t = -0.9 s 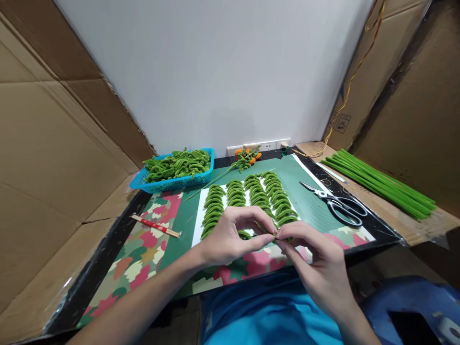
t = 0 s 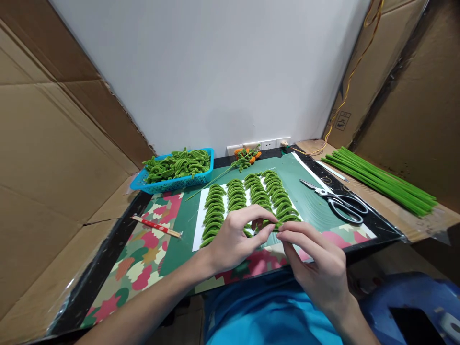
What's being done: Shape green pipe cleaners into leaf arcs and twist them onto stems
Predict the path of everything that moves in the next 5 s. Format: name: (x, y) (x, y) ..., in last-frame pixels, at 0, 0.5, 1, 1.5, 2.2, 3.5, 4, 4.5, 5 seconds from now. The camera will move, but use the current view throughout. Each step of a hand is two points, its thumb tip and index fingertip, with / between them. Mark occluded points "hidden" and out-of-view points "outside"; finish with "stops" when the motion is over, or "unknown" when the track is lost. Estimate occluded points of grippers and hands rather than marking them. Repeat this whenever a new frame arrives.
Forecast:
small folded green pipe-cleaner leaf: (277, 228) (267, 236) (267, 242) (266, 246) (271, 231) (272, 231) (268, 232) stops
left hand: (273, 229)/(280, 224) (264, 240)/(272, 237) (265, 244)/(275, 242) (262, 247)/(269, 249) (263, 234)/(269, 237) (266, 235)/(272, 230) (268, 237)/(274, 228) (201, 159)/(203, 163) (189, 187)/(195, 188)
right hand: (289, 238)/(276, 240) (278, 249)/(265, 246) (279, 250)/(268, 250) (278, 247)/(271, 253) (301, 222)/(299, 221) (298, 221)/(294, 219) (297, 221)/(294, 220) (332, 197)/(329, 197) (382, 197)/(386, 192)

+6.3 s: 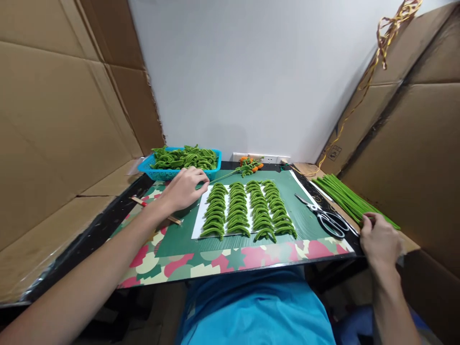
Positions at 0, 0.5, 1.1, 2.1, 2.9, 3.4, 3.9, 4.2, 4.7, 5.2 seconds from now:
long green pipe cleaner: hidden hidden (341, 206) (339, 203) (279, 203) (275, 204) (273, 200) (277, 198) (311, 196) (308, 197)
left hand: (210, 183)/(208, 187) (211, 183)/(210, 187) (212, 183)/(211, 186) (208, 176)/(214, 171) (229, 200)/(235, 198) (226, 195)/(235, 193) (225, 193)/(233, 190) (228, 190)/(233, 186) (284, 248)/(285, 247) (287, 246)/(290, 266)
right hand: (366, 219)/(364, 217) (367, 216)/(367, 219) (373, 215)/(370, 215) (374, 210)/(370, 206) (321, 217)/(313, 215) (312, 219)/(308, 220) (305, 221)/(303, 223) (295, 234)/(296, 238) (310, 236)/(308, 232) (301, 234)/(303, 231)

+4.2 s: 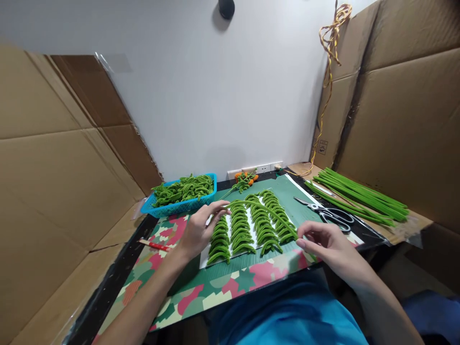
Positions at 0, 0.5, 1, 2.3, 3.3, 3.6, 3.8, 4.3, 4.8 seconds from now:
long green pipe cleaner: (272, 210) (300, 202) (298, 203) (309, 210) (315, 237) (318, 244) (316, 243) (316, 249) (319, 250)
left hand: (225, 214)/(229, 208) (285, 261)/(289, 258) (288, 258)/(298, 277) (312, 275)/(316, 302) (303, 266)/(308, 287) (310, 274)/(313, 296) (313, 275)/(316, 297) (316, 280)/(319, 302) (317, 283)/(319, 304)
right hand: (295, 242)/(299, 245) (305, 242)/(304, 239) (299, 242)/(300, 238) (324, 217)/(303, 212) (325, 214)/(321, 212) (330, 212)/(321, 210) (327, 211)/(318, 209) (319, 213)/(313, 211) (322, 211)/(321, 212)

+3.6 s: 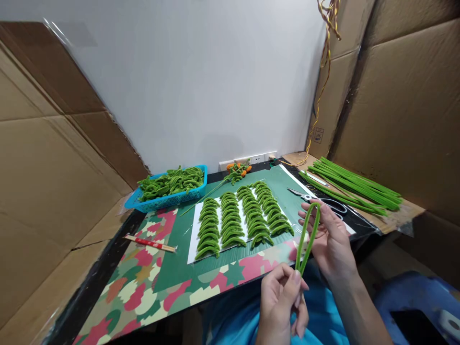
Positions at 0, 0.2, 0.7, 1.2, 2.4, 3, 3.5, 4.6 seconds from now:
long green pipe cleaner: (308, 238) (306, 237) (306, 242) (309, 244) (323, 245) (315, 243) (309, 243) (299, 243)
left hand: (298, 269)/(301, 290) (301, 270)/(304, 290) (304, 275)/(307, 295) (305, 278)/(307, 297) (304, 278)/(309, 297) (297, 274)/(303, 294) (295, 274)/(298, 294) (279, 266)/(284, 285)
right hand: (322, 205)/(313, 203) (318, 204)/(310, 201) (310, 206)/(304, 203) (314, 204)/(313, 204) (350, 209)/(334, 208) (336, 208)/(325, 209) (325, 207)/(316, 207) (317, 212)/(308, 209)

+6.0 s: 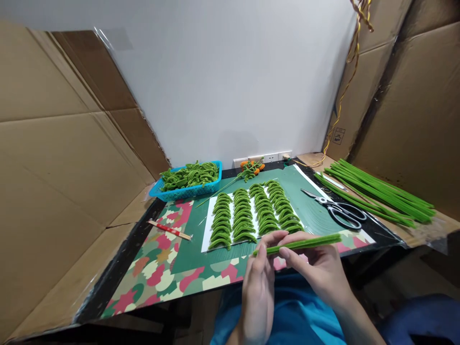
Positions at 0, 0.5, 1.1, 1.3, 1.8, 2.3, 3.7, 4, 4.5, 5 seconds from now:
long green pipe cleaner: (298, 245) (309, 246) (303, 243) (297, 245) (292, 247) (295, 251) (286, 241) (278, 242) (280, 252) (288, 268)
left hand: (262, 241)/(282, 234) (283, 245)/(289, 240) (279, 242)/(284, 250) (273, 239)/(277, 249) (279, 245)/(279, 252) (282, 248)/(278, 253) (279, 241)/(274, 247) (275, 244)/(273, 250) (275, 250)/(276, 259) (289, 268)/(290, 275)
right hand: (283, 249)/(279, 250) (290, 250)/(286, 248) (289, 250)/(284, 241) (297, 245)/(295, 240) (295, 245)/(293, 245) (297, 252)/(294, 250) (294, 237)/(295, 243) (288, 250)/(281, 247) (288, 255)/(284, 264) (290, 268)/(295, 287)

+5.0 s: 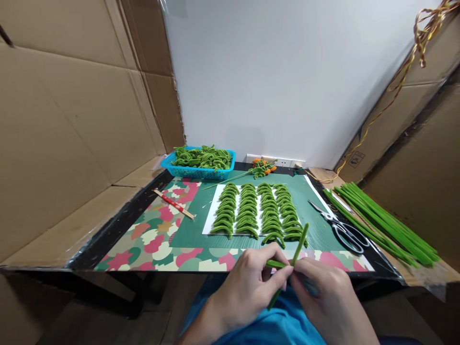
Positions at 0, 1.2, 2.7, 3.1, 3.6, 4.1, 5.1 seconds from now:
long green pipe cleaner: (290, 267) (279, 253) (262, 236) (267, 241) (260, 235) (266, 244) (275, 240)
left hand: (293, 267)/(290, 274) (281, 254)/(276, 252) (262, 235)/(259, 237) (256, 249)/(269, 251) (263, 234)/(257, 238) (262, 240)/(262, 246) (259, 237)/(258, 244)
right hand: (292, 268)/(293, 287) (295, 259)/(280, 256) (279, 249)/(260, 241) (263, 238)/(269, 256) (264, 235)/(261, 242) (266, 244)/(263, 256) (280, 237)/(274, 241)

